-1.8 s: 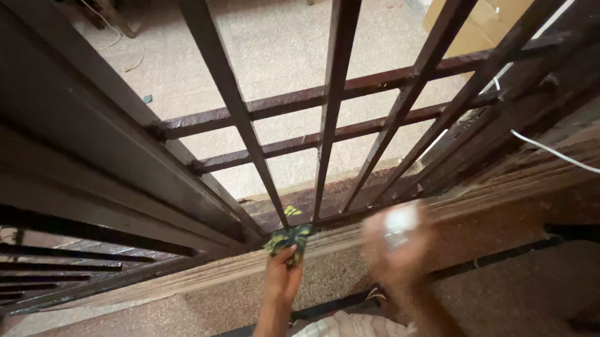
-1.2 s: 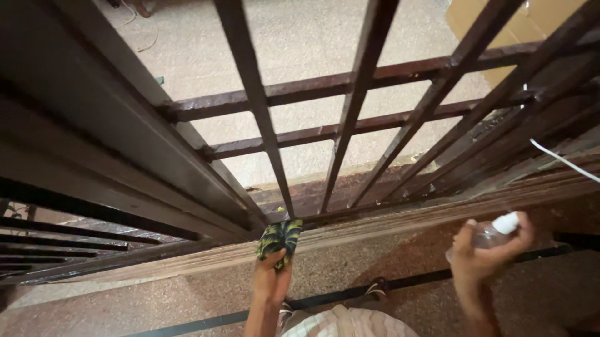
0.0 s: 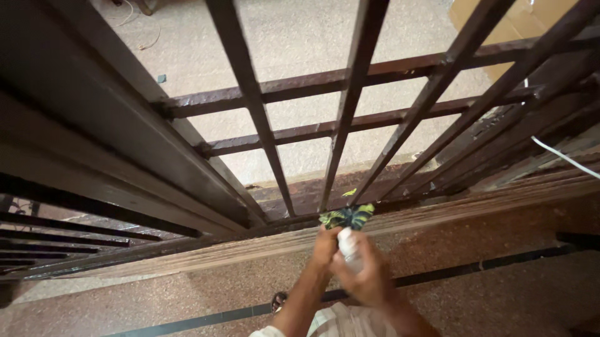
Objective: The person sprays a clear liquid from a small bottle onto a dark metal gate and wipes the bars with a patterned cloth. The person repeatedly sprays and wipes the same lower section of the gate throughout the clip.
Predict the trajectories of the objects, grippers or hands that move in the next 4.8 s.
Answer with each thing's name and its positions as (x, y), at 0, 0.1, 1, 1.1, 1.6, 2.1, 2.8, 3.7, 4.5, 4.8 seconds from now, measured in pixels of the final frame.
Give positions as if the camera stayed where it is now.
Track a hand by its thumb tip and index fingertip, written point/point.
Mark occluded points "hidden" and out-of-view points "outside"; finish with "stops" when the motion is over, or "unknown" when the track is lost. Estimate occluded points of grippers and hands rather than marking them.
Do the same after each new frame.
green and navy patterned cloth: (347, 216) (328, 225) (287, 216) (286, 218) (276, 229) (284, 213) (293, 216) (293, 212) (285, 192) (292, 211)
small clear spray bottle: (350, 249) (384, 236) (447, 213) (446, 220) (435, 238) (381, 190) (365, 179) stops
left hand: (347, 236)/(343, 224) (330, 232)/(326, 224) (286, 233)/(283, 210) (286, 244)/(284, 220) (281, 245)/(275, 228) (286, 238)/(281, 210) (291, 220)/(286, 195) (309, 201)/(301, 207) (309, 180)/(298, 191) (310, 200)/(299, 208)
right hand: (341, 257)/(352, 239) (368, 241)/(374, 229) (423, 207)/(441, 192) (424, 214)/(439, 199) (415, 230)/(427, 216) (366, 195)/(369, 174) (346, 182)/(357, 166) (342, 181)/(352, 166) stops

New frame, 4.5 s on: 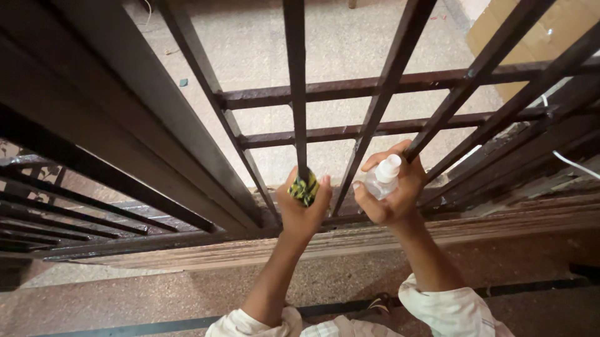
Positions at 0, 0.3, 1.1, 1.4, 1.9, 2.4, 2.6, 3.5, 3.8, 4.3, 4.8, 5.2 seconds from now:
green and navy patterned cloth: (304, 189) (306, 210) (298, 168) (307, 172) (306, 208) (291, 222) (287, 247) (324, 218) (324, 251) (323, 200) (321, 209) (323, 202)
left hand: (328, 179)/(316, 189) (324, 201)/(314, 208) (332, 169)/(316, 176) (330, 154)/(320, 169) (324, 198)/(312, 208) (291, 233)/(297, 231) (285, 255)/(282, 244) (321, 245)/(324, 213) (325, 269)/(319, 242) (320, 216)/(320, 190) (322, 237)/(320, 204) (321, 220)/(321, 193)

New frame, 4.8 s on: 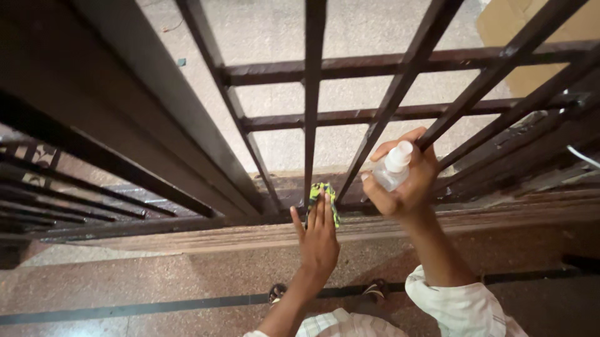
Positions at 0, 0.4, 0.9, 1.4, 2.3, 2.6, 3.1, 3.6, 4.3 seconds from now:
green and navy patterned cloth: (323, 201) (326, 194) (322, 206) (288, 222) (314, 207) (308, 208) (309, 201) (304, 208) (314, 203)
left hand: (324, 229)/(323, 196) (323, 212)/(324, 185) (319, 232)/(324, 200) (301, 245)/(293, 229) (317, 209)/(317, 202) (326, 218)/(304, 198) (331, 197)/(315, 208) (316, 217)/(306, 207) (321, 201)/(319, 196)

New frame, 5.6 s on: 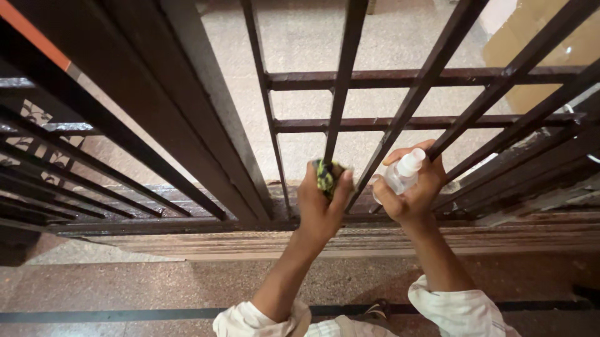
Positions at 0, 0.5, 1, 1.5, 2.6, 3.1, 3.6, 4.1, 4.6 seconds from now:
green and navy patterned cloth: (327, 177) (321, 193) (323, 208) (325, 200) (304, 200) (298, 237) (333, 196) (331, 220) (351, 272)
small clear spray bottle: (400, 174) (401, 174) (401, 176) (399, 176) (400, 174) (400, 171) (400, 170) (400, 173) (382, 246)
left hand: (346, 177)/(337, 181) (339, 187)/(333, 194) (330, 199)/(328, 203) (327, 209)/(329, 197) (305, 220)/(305, 197) (311, 256)/(312, 255) (329, 213)/(331, 188) (329, 235)/(328, 220) (333, 263)/(349, 246)
right hand: (382, 178)/(393, 161) (382, 180)/(392, 162) (384, 178)/(392, 161) (382, 180)/(390, 164) (382, 178)/(396, 160) (382, 175)/(390, 160) (380, 175)/(390, 160) (381, 175)/(390, 160) (372, 243)/(371, 233)

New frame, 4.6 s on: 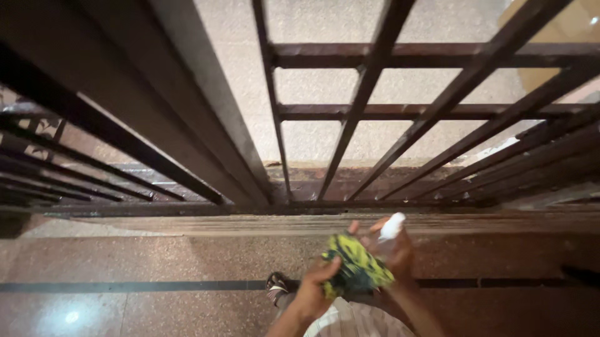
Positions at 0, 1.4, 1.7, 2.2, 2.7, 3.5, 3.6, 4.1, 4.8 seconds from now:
green and navy patterned cloth: (354, 266) (383, 249) (367, 260) (372, 256) (371, 260) (361, 189) (360, 192) (361, 193) (434, 217)
small clear spray bottle: (385, 238) (335, 237) (334, 237) (337, 241) (319, 257) (304, 231) (305, 231) (311, 202) (309, 204)
left hand: (335, 257)/(352, 238) (349, 258)/(349, 244) (349, 253)/(345, 262) (352, 260)/(348, 265) (336, 266)/(311, 234) (320, 235)/(305, 223) (321, 232)/(303, 222) (329, 206)/(319, 190) (326, 206)/(319, 199)
right hand: (375, 235)/(374, 224) (389, 253)/(383, 243) (380, 261)/(366, 256) (392, 259)/(379, 252) (387, 263)/(383, 248) (360, 208)/(349, 189) (363, 212)/(349, 189) (360, 216)/(351, 193) (433, 234)/(431, 225)

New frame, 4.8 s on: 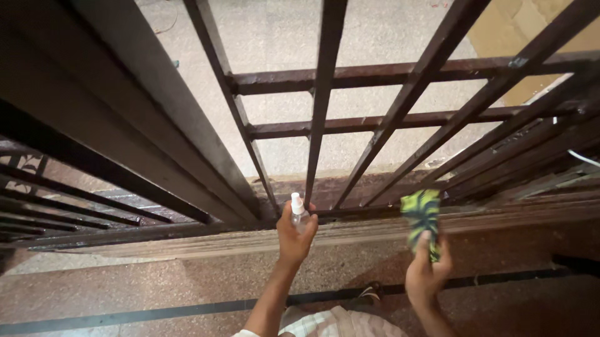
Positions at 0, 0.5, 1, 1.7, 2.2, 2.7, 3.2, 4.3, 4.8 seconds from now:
green and navy patterned cloth: (422, 221) (379, 193) (379, 195) (382, 204) (382, 203) (382, 201) (381, 200) (381, 202) (377, 233)
right hand: (422, 238)/(420, 228) (373, 213)/(370, 191) (377, 217)/(370, 194) (380, 223)/(372, 198) (380, 221)/(372, 198) (380, 222)/(372, 198) (380, 222)/(371, 198) (380, 224)/(373, 198) (384, 246)/(380, 231)

